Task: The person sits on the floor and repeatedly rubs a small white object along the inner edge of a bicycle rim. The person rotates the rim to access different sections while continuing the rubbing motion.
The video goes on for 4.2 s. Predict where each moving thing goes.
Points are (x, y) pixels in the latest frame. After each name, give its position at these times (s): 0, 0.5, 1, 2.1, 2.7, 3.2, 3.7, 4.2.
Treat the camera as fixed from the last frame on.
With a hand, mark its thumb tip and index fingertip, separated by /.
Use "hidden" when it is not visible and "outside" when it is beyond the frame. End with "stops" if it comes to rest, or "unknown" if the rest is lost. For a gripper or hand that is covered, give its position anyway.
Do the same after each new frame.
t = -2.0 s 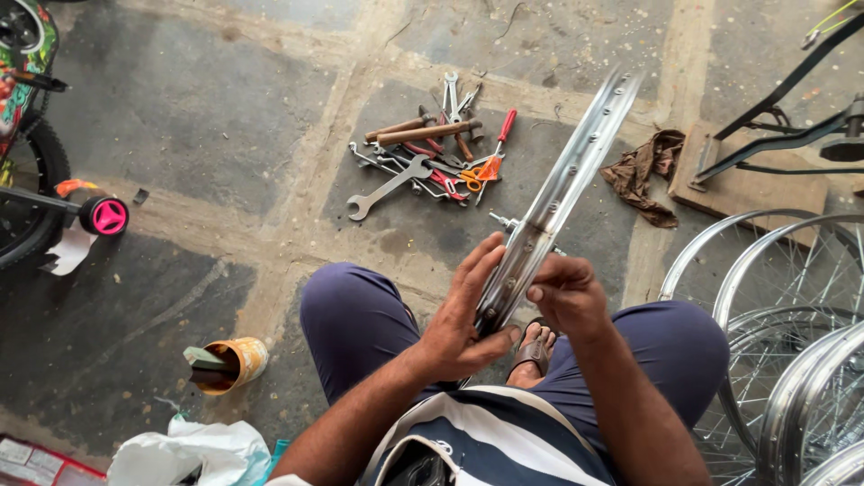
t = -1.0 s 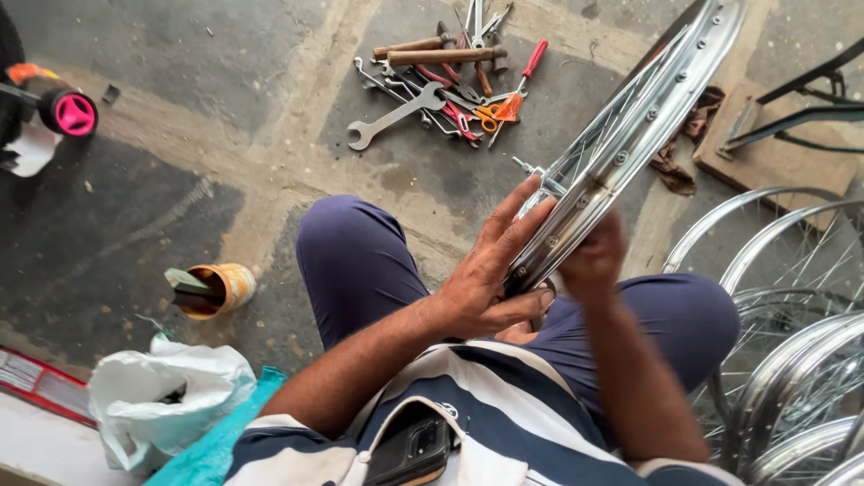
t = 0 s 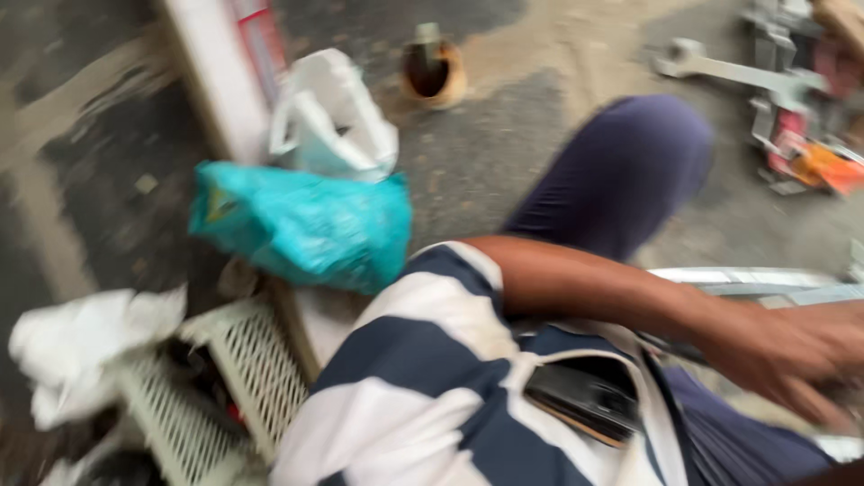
silver spoked bicycle wheel rim: (763, 304) (707, 182) (714, 178) (721, 195) (724, 179) (750, 184) (743, 190) (736, 178)
small white tool: hidden hidden hidden hidden (655, 262) (674, 268) hidden hidden
left hand: (847, 442)/outside (616, 299)/(665, 203) (619, 302)/(661, 201) (618, 304)/(673, 208) (621, 302)/(668, 199) (630, 302)/(686, 211) (625, 310)/(688, 213) (629, 300)/(679, 200)
right hand: (614, 260)/(624, 233) (600, 232)/(619, 205) (636, 227)/(659, 233) (622, 226)/(644, 206) (623, 244)/(658, 234) (638, 251)/(667, 233) (623, 237)/(649, 215) (650, 230)/(670, 229)

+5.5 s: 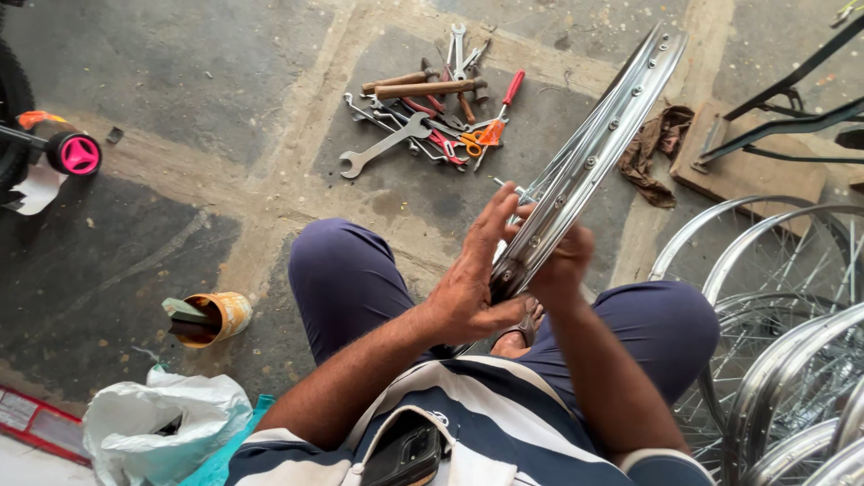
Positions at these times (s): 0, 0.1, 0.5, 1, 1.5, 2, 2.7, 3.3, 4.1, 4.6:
silver spoked bicycle wheel rim: (570, 185) (569, 188) (571, 198) (570, 201) (575, 188) (574, 184) (587, 184) (579, 195) (573, 198) (578, 187)
left hand: (522, 303)/(509, 199) (523, 305)/(502, 197) (540, 314)/(515, 203) (536, 315)/(510, 201) (527, 308)/(516, 200) (520, 307)/(509, 197) (533, 303)/(542, 205) (524, 311)/(534, 216) (517, 313)/(530, 213) (523, 308)/(537, 211)
right hand: (525, 236)/(533, 212) (519, 248)/(518, 215) (530, 264)/(549, 221) (551, 271)/(530, 236) (562, 265)/(556, 227) (544, 257)/(529, 217) (538, 239)/(545, 212) (553, 251)/(541, 216) (555, 264)/(540, 238) (523, 240)/(526, 209)

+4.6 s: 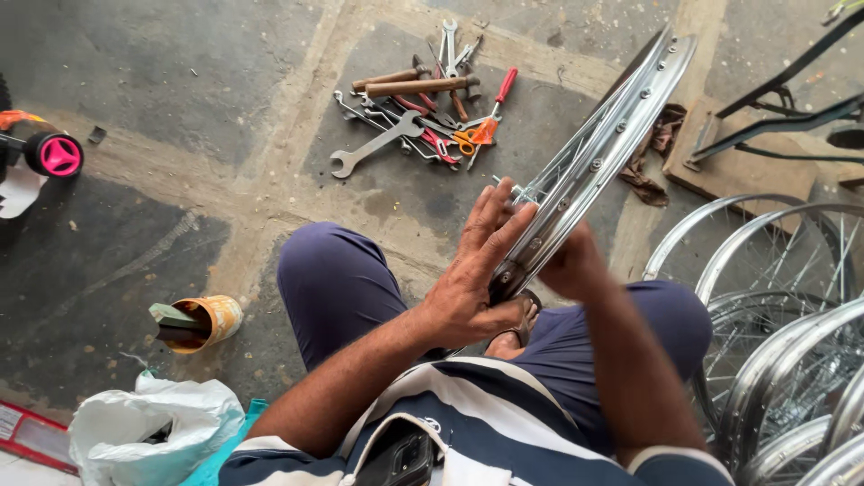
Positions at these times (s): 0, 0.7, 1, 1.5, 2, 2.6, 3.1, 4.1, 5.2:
silver spoked bicycle wheel rim: (572, 186) (565, 178) (544, 193) (548, 192) (551, 195) (554, 192) (559, 194) (565, 186) (565, 194)
left hand: (519, 309)/(532, 212) (517, 302)/(515, 208) (551, 244)/(537, 127) (507, 302)/(502, 204) (520, 303)/(498, 202) (520, 308)/(490, 198) (535, 318)/(495, 199) (532, 317)/(492, 203) (533, 314)/(498, 207)
right hand: (518, 240)/(520, 208) (516, 239)/(541, 241) (532, 258)/(530, 241) (543, 235)/(534, 220) (517, 262)/(526, 236) (516, 245)/(534, 227) (506, 252)/(503, 230) (545, 254)/(524, 231) (506, 262)/(504, 235)

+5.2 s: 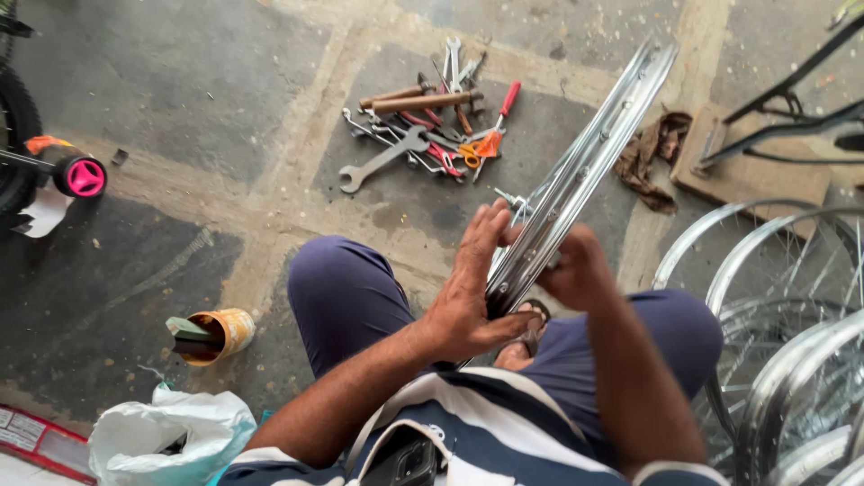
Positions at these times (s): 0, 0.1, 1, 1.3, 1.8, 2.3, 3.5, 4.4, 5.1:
left hand: (533, 320)/(495, 213) (532, 321)/(495, 217) (539, 315)/(515, 217) (539, 313)/(517, 220) (530, 310)/(511, 221) (533, 316)/(516, 224) (532, 322)/(518, 232) (546, 298)/(525, 191) (515, 300)/(512, 214)
right hand: (506, 267)/(503, 241) (508, 259)/(507, 240) (545, 266)/(556, 247) (540, 254)/(536, 217) (506, 249)/(514, 220) (526, 238)/(539, 222) (521, 264)/(515, 240) (543, 247)/(537, 231) (559, 237)/(552, 219)

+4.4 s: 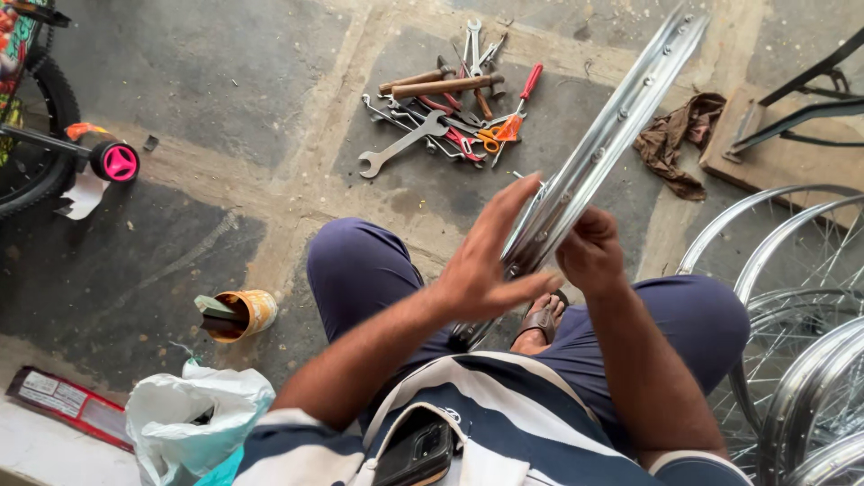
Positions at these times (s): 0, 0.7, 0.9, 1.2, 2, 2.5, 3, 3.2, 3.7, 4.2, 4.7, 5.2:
left hand: (557, 281)/(535, 172) (525, 284)/(522, 195) (522, 286)/(507, 195) (526, 290)/(490, 194) (526, 288)/(491, 189) (528, 293)/(493, 195) (533, 294)/(500, 196) (534, 296)/(503, 198) (535, 295)/(501, 193) (535, 291)/(505, 194) (535, 285)/(515, 196) (539, 291)/(518, 205)
right hand: (556, 232)/(550, 217) (572, 221)/(565, 203) (562, 231)/(563, 214) (541, 243)/(542, 207) (539, 242)/(556, 217) (539, 250)/(534, 215) (562, 253)/(554, 215) (526, 224)/(548, 191) (531, 216)/(558, 219) (534, 236)/(550, 206) (535, 212)/(559, 194) (559, 238)/(547, 209)

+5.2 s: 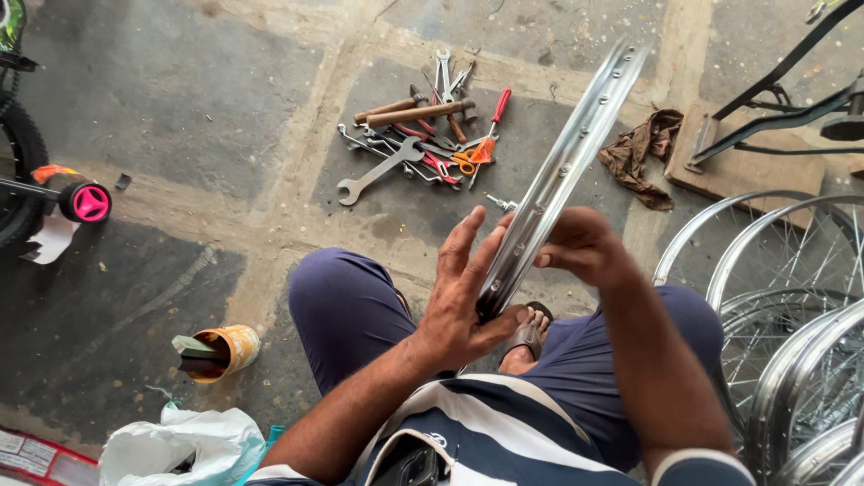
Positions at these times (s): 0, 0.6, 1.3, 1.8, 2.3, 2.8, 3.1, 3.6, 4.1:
silver spoked bicycle wheel rim: (545, 203) (551, 199) (552, 198) (520, 217) (541, 211) (549, 211) (543, 218) (554, 217) (554, 216)
left hand: (522, 312)/(497, 229) (525, 309)/(502, 223) (521, 314)/(475, 215) (538, 248)/(518, 136) (517, 305)/(505, 213) (517, 308)/(492, 218) (517, 312)/(485, 215) (525, 314)/(497, 216) (522, 311)/(483, 216)
right hand: (540, 258)/(526, 229) (502, 230)/(507, 210) (504, 233)/(531, 237) (543, 245)/(547, 230) (555, 238)/(542, 225) (525, 245)/(528, 217) (539, 262)/(523, 231) (540, 255)/(551, 235) (524, 245)/(538, 220)

